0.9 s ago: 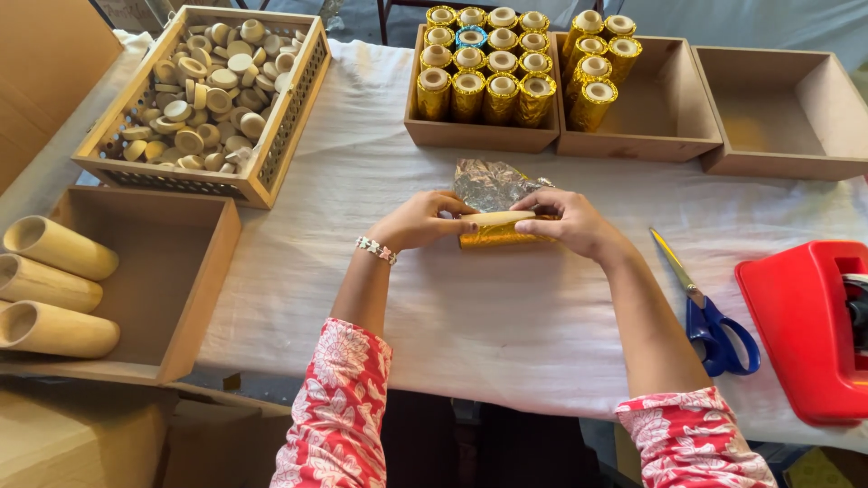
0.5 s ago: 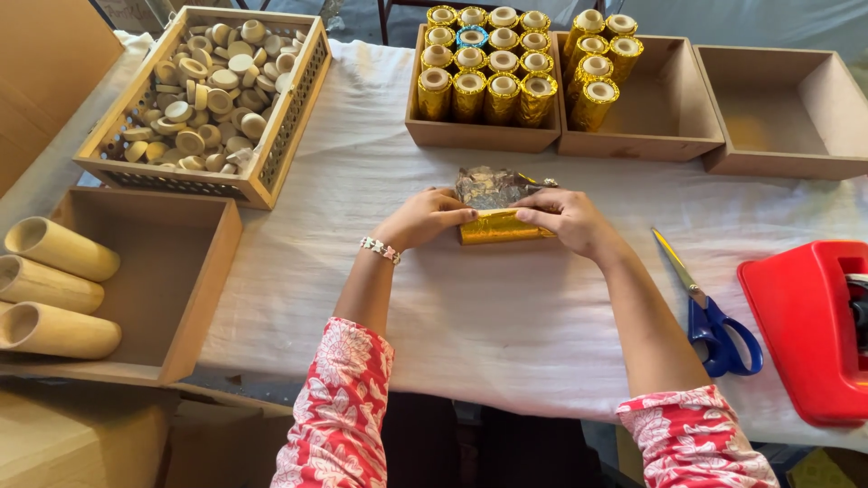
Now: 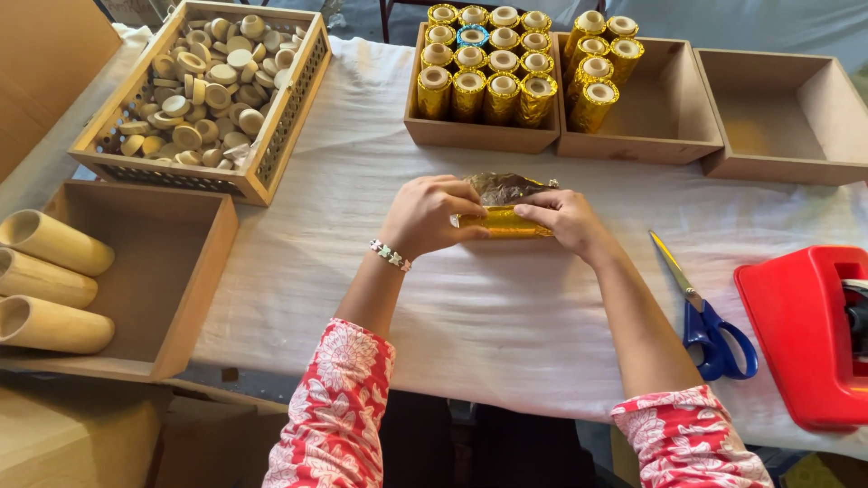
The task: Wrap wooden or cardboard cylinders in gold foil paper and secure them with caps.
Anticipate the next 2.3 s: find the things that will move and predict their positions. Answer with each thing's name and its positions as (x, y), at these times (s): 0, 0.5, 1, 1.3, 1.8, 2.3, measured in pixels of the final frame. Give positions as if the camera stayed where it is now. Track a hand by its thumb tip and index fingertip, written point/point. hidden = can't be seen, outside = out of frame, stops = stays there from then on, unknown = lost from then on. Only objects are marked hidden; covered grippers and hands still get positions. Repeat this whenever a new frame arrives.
left hand: (485, 231)/(481, 214) (480, 234)/(480, 205) (473, 235)/(478, 197) (468, 237)/(478, 196) (467, 250)/(475, 215) (467, 241)/(470, 211)
right hand: (519, 209)/(519, 207) (530, 194)/(534, 191) (514, 226)/(515, 201) (520, 230)/(516, 196) (519, 248)/(513, 216) (516, 244)/(512, 216)

